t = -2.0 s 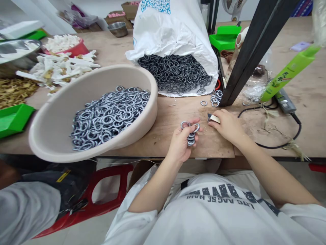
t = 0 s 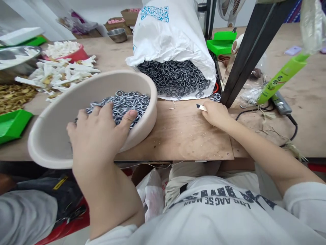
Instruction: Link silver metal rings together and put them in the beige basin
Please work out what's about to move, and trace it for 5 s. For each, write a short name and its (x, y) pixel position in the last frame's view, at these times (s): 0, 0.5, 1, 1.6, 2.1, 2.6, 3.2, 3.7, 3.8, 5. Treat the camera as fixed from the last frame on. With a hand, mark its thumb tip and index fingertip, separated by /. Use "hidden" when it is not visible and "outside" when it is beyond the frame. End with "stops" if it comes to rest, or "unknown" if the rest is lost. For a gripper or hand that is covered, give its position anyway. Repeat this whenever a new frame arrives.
small blade with white taped handle: (202, 108) (212, 132) (213, 132) (218, 124) (218, 129) (222, 122) (211, 137) (200, 108) (199, 107) (215, 126)
bunch of silver rings: hidden (204, 128) (207, 129) (210, 129) (212, 129) (210, 133) (207, 132) (195, 134) (194, 133) hidden
small pile of silver rings: (216, 97) (216, 97) (216, 97) (216, 97) (216, 97) (216, 97) (216, 97) (216, 97) (216, 97) (210, 106)
left hand: (132, 112)/(115, 104) (202, 129)/(205, 139) (205, 131)/(207, 138) (205, 130)/(206, 127) (210, 127)/(210, 135) (209, 129)/(208, 139) (207, 128)/(205, 137) (195, 132)/(199, 138) (192, 131)/(198, 133) (206, 94)/(210, 94)
right hand: (204, 110)/(204, 111) (203, 133)/(202, 132) (205, 135)/(205, 125) (216, 125)/(217, 122) (208, 137)/(213, 133) (212, 124)/(213, 127) (206, 141)/(211, 145) (200, 110)/(205, 108) (200, 108)/(204, 104) (220, 131)/(213, 121)

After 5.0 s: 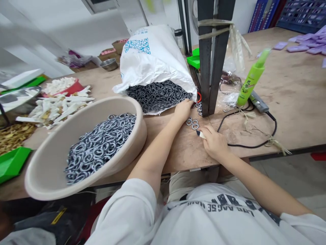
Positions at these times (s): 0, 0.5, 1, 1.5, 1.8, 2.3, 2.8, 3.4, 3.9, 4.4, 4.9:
small blade with white taped handle: (201, 134) (204, 133) (204, 133) (205, 133) (206, 131) (206, 135) (210, 133) (204, 130) (198, 131) (191, 141) (191, 129)
bunch of silver rings: hidden hidden hidden hidden hidden hidden hidden (183, 139) (189, 137) (185, 151) (183, 139)
small pile of silver rings: (196, 116) (196, 119) (195, 123) (195, 126) (191, 125) stops
left hand: (190, 105)/(194, 104) (195, 108)/(200, 105) (191, 112)/(196, 112) (189, 120)/(195, 119) (177, 127)/(178, 122) (172, 132)/(172, 135) (175, 135)/(176, 134) (180, 139)/(183, 141) (186, 137)/(188, 143) (184, 151)/(183, 161) (181, 134)/(185, 147)
right hand: (205, 138)/(198, 130) (205, 136)/(199, 130) (207, 137)/(200, 130) (207, 135)/(201, 130) (207, 134)/(203, 132) (206, 137)/(202, 136) (204, 134)/(205, 136) (198, 134)/(198, 131) (185, 139)/(191, 141) (181, 146)/(193, 150) (181, 134)/(182, 139)

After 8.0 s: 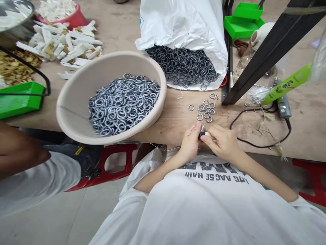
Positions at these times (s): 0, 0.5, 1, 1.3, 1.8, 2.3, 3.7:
small blade with white taped handle: (205, 133) (215, 116) (214, 123) (217, 123) (208, 133) (204, 117) (205, 127)
bunch of silver rings: (201, 129) (200, 131) (204, 128) (204, 129) (205, 131) (188, 132) (199, 127)
left hand: (200, 122)/(201, 133) (200, 126)/(202, 134) (205, 123)/(205, 131) (204, 123)/(203, 136) (204, 127)/(203, 138) (191, 125)/(195, 123) (201, 119)/(198, 133)
right hand: (201, 138)/(208, 141) (211, 118)/(213, 113) (205, 124)/(203, 124) (209, 125)/(209, 128) (208, 132)/(213, 139) (201, 119)/(201, 114) (202, 132)/(209, 136)

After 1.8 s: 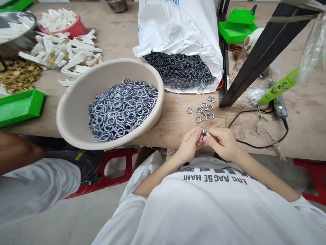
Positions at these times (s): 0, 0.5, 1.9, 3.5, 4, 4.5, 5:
small blade with white taped handle: (206, 135) (201, 119) (202, 130) (205, 126) (199, 130) (203, 124) (205, 120)
bunch of silver rings: (202, 133) (186, 135) (197, 130) (196, 129) (195, 129) (198, 139) (192, 139)
left hand: (201, 129)/(200, 140) (189, 128)/(193, 126) (198, 122)/(196, 135) (196, 121)/(198, 131) (197, 121)/(195, 132) (199, 130)/(195, 140) (196, 133)/(199, 137)
right hand: (205, 134)/(211, 141) (199, 121)/(199, 116) (199, 134)/(207, 139) (198, 127)/(196, 122) (199, 133)/(203, 137) (204, 117)/(208, 126) (202, 122)/(205, 122)

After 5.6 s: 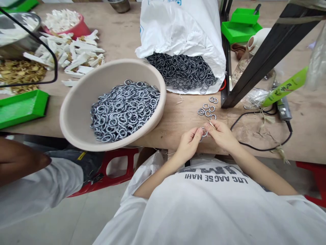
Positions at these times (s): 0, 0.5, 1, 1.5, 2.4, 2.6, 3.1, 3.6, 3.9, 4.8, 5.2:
small blade with white taped handle: (212, 125) (204, 133) (221, 110) (210, 123) (204, 137) (217, 113) (213, 120) (212, 126) (211, 130) (210, 113) (202, 109)
bunch of silver rings: (203, 133) (198, 136) (199, 143) (200, 134) (199, 137) (201, 144) (193, 135) (203, 136) (203, 143) (198, 145) (141, 112)
left hand: (203, 130)/(204, 138) (198, 125)/(198, 137) (202, 135)/(201, 147) (198, 126)/(201, 132) (200, 126)/(198, 136) (202, 132)/(201, 142) (191, 124)/(195, 132) (203, 128)/(205, 134) (205, 132)/(205, 141) (199, 136)/(200, 147) (139, 111)/(145, 108)
right hand: (203, 125)/(206, 134) (201, 135)/(210, 141) (217, 113)/(219, 117) (203, 126)/(206, 126) (199, 140)/(209, 144) (214, 115)/(217, 124) (205, 121)/(207, 124) (204, 135)/(204, 125) (204, 133)/(203, 131) (203, 116)/(206, 116) (200, 112)/(202, 110)

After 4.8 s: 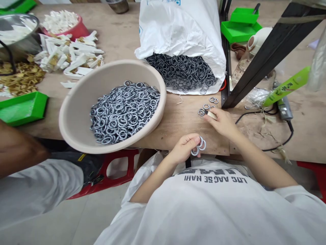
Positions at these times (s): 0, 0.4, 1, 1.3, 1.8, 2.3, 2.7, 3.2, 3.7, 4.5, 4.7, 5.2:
small blade with white taped handle: (210, 114) (202, 110) (215, 116) (218, 121) (223, 122) (215, 125) (214, 125) (207, 134) (203, 135) (215, 123) (214, 130) (213, 113)
bunch of silver rings: (199, 146) (141, 113) hidden hidden hidden hidden hidden hidden hidden hidden hidden hidden
silver metal ring: hidden hidden (208, 118) (210, 121) (210, 121) (208, 128) (209, 133) (205, 130) (197, 125) (207, 131) (204, 130) (210, 143)
left hand: (200, 137)/(201, 147) (139, 113)/(145, 110) (143, 105)/(137, 94) (148, 107)/(145, 107) (205, 121)/(204, 123) (208, 124)/(207, 128) (209, 127)/(207, 135) (207, 129)/(204, 139) (200, 120)/(201, 126) (207, 127)/(206, 137) (203, 126)/(203, 137) (210, 140)/(208, 150)
right hand: (203, 116)/(207, 117) (200, 113)/(202, 110) (209, 114)/(209, 120) (212, 117)/(209, 123) (214, 117)/(212, 118) (209, 124)/(210, 122) (209, 126)/(206, 128) (207, 134)/(215, 140) (199, 137)/(198, 135) (210, 124)/(209, 133) (209, 132)/(217, 139) (210, 114)/(213, 122)

